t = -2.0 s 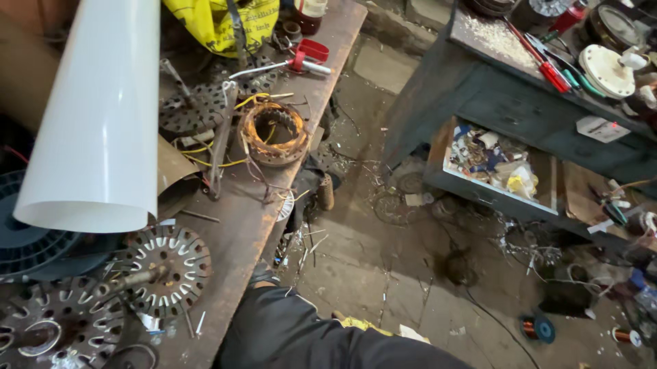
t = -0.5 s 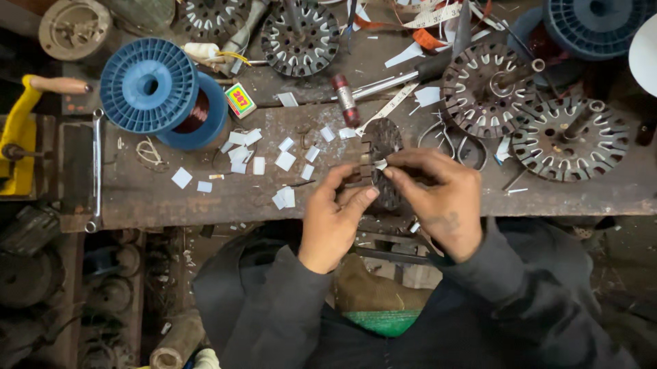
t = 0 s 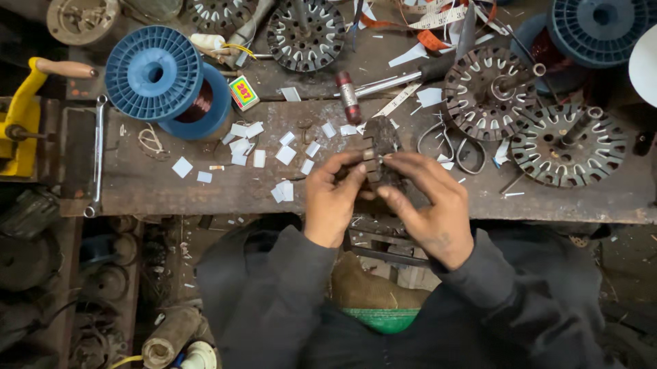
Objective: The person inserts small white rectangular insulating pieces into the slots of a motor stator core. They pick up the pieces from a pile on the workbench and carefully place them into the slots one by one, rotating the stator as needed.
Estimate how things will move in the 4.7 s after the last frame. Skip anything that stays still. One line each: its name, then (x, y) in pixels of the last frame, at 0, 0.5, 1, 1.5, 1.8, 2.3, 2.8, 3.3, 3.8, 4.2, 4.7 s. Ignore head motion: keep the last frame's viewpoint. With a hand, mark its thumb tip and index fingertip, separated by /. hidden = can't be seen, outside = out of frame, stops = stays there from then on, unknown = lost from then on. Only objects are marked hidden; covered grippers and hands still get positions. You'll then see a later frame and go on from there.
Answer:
small white insulating piece: hidden hidden hidden hidden hidden hidden hidden (351, 184) (377, 202) (407, 222) (420, 182)
small white insulating piece: hidden hidden hidden hidden hidden hidden hidden hidden hidden (378, 209) (337, 190)
left hand: (365, 168)/(368, 156) (364, 169)/(368, 161) (367, 176)/(373, 175) (263, 157)/(248, 150) (271, 156)/(260, 154) (271, 155)/(260, 155) (269, 150)/(256, 139) (335, 190)/(330, 179) (369, 204)/(363, 186) (364, 209)/(359, 181) (300, 164)/(299, 154)
right hand: (383, 192)/(393, 160) (375, 199)/(398, 161) (377, 197)/(391, 165) (378, 193)/(399, 158) (396, 178)/(414, 155) (416, 174)/(430, 159) (413, 175)/(426, 161) (397, 206)/(407, 184) (413, 203)/(417, 194) (421, 217)/(427, 211) (428, 186)/(429, 178)

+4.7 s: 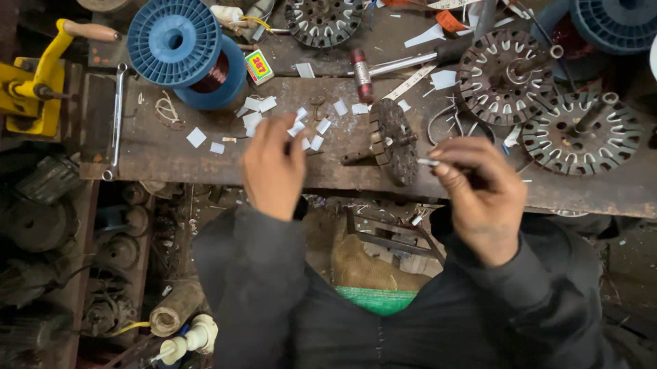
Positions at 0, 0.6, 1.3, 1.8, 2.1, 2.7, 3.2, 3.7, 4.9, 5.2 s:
small white insulating piece: (428, 162) (416, 217) (397, 159) (399, 154) (399, 152) (392, 149) (394, 157) stops
small white insulating piece: (344, 165) (303, 146) (303, 146) (303, 146) (303, 146) (303, 146) (303, 146) (303, 146) hidden hidden
left hand: (308, 141)/(307, 130) (404, 212)/(411, 206) (379, 170)/(373, 149) (389, 173)/(385, 155) (376, 164)/(382, 148) (370, 160)/(377, 150) (383, 178)/(379, 152) (382, 177)/(375, 157) (300, 163)/(297, 148) (303, 145)/(293, 135)
right hand: (436, 166)/(437, 158) (420, 230)/(424, 209) (411, 164)/(412, 151) (410, 163)/(404, 135) (421, 160)/(409, 141) (419, 165)/(414, 145) (484, 136)/(483, 129) (449, 155)/(449, 147) (484, 139)/(476, 131) (480, 136)/(472, 131)

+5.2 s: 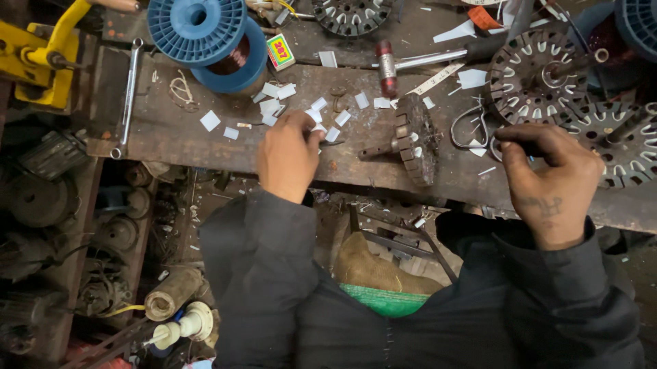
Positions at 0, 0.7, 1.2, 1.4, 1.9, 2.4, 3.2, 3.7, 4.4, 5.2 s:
small white insulating piece: hidden hidden hidden hidden hidden hidden hidden (273, 99) (424, 226) (386, 180)
left hand: (320, 135)/(310, 125) (309, 119)/(302, 115) (248, 106)/(262, 97) (245, 104)/(255, 90) (270, 121)/(258, 108) (266, 113)/(255, 107) (269, 114)/(261, 101) (281, 108)/(268, 96) (417, 219)/(419, 217) (385, 187)/(378, 180)
right hand: (510, 140)/(502, 133) (501, 143)/(495, 131) (489, 141)/(485, 130) (488, 141)/(484, 129) (483, 140)/(479, 133) (482, 141)/(477, 131) (474, 146)/(468, 138) (474, 149)/(468, 143) (432, 237)/(433, 220) (442, 187)/(444, 161)

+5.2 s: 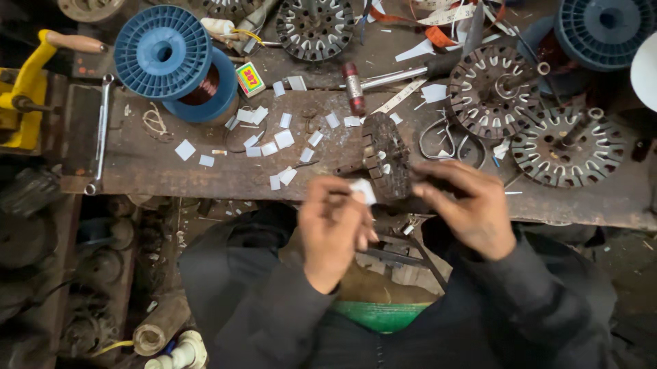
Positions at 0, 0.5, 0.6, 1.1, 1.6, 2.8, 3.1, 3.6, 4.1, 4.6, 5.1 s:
small white insulating piece: (382, 155) (386, 155) (391, 164) (392, 166) (383, 164) (374, 144) (374, 144) (377, 148) (376, 147) stops
small white insulating piece: (386, 168) (395, 167) (397, 176) (399, 178) (390, 175) (382, 156) (382, 156) (385, 161) (384, 158) stops
small white insulating piece: (362, 192) (365, 177) (375, 179) (381, 169) (370, 164) (373, 189) (369, 183) (370, 189) (368, 190) (366, 190) (377, 195)
left hand: (361, 198)/(354, 192) (362, 182)/(358, 179) (369, 185)/(366, 180) (378, 174)/(366, 166) (370, 167)/(358, 162) (386, 188)/(387, 180) (380, 184)/(379, 178) (383, 188)/(380, 180) (385, 185)/(384, 185) (384, 184)/(384, 184) (387, 215)/(398, 197)
right hand: (415, 193)/(415, 169) (423, 188)/(425, 180) (419, 196)/(418, 187) (395, 221)/(402, 212) (386, 213)/(388, 206) (405, 168)/(405, 157) (407, 167)/(407, 154) (409, 172)/(410, 160) (407, 174)/(402, 158) (409, 176)/(402, 157) (424, 165)/(420, 151)

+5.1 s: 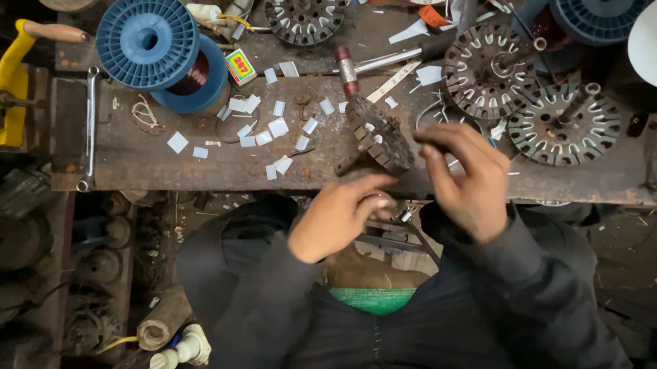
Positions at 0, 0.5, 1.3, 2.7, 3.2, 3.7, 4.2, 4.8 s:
dark slotted stator core with shaft: (379, 135) (379, 135) (379, 135) (378, 134) (372, 138) (375, 138) (377, 138) (392, 131)
small white insulating piece: (370, 127) (370, 127) (370, 127) (371, 125) (365, 128) (371, 130) (372, 125) (386, 117)
small white insulating piece: (378, 138) (378, 138) (378, 138) (379, 137) (374, 139) (380, 142) (378, 138) (392, 131)
small white insulating piece: (376, 183) (391, 190) (403, 210) (391, 145) (384, 149) (389, 153) (385, 151) (399, 143)
left hand: (386, 203)/(397, 184) (385, 192)/(382, 166) (397, 207)/(398, 197) (387, 175)/(368, 150) (371, 166)/(370, 153) (364, 162)/(370, 157) (373, 174)/(376, 165) (355, 144)/(352, 141)
right hand: (423, 151)/(419, 136) (402, 199)/(405, 184) (416, 215)/(416, 198) (403, 148)/(394, 127) (404, 165)/(392, 140) (392, 175)/(399, 139) (389, 174)/(398, 143) (391, 170)/(408, 127)

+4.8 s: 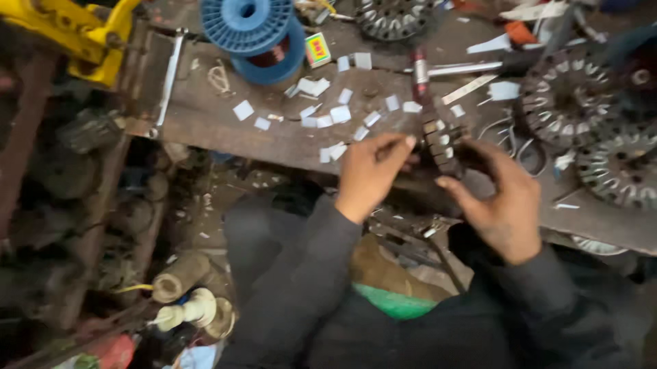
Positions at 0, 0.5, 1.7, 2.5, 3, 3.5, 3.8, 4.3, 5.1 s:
dark slotted stator core with shaft: (442, 140) (427, 137) (427, 137) (427, 137) (427, 137) (417, 132) (423, 152) (429, 154) (428, 157)
small white insulating piece: (440, 125) (421, 125) (421, 125) (421, 125) (421, 125) (413, 116) (432, 123) (438, 126) hidden
small white insulating piece: (445, 139) (426, 139) (426, 139) (426, 139) (426, 139) (415, 129) (428, 130) (434, 133) hidden
small white insulating piece: (449, 153) (431, 152) (431, 152) (431, 152) (431, 152) (419, 143) (422, 142) (428, 143) hidden
small white insulating piece: hidden hidden (394, 155) (457, 218) (465, 204) (448, 159) (422, 158) hidden hidden
left hand: (402, 146)/(398, 144) (299, 127)/(299, 108) (370, 163)/(383, 156) (441, 217)/(449, 209) (443, 199)/(443, 188) (434, 173)/(414, 154) (413, 176)/(399, 157) (419, 180)/(408, 160) (414, 176)/(407, 162)
right hand: (437, 179)/(463, 138) (460, 168)/(474, 145) (449, 198)/(441, 174) (459, 232)/(472, 215) (477, 208)/(487, 188) (457, 168)/(464, 155) (432, 164)/(436, 153) (432, 169)/(435, 150) (448, 183)/(431, 155)

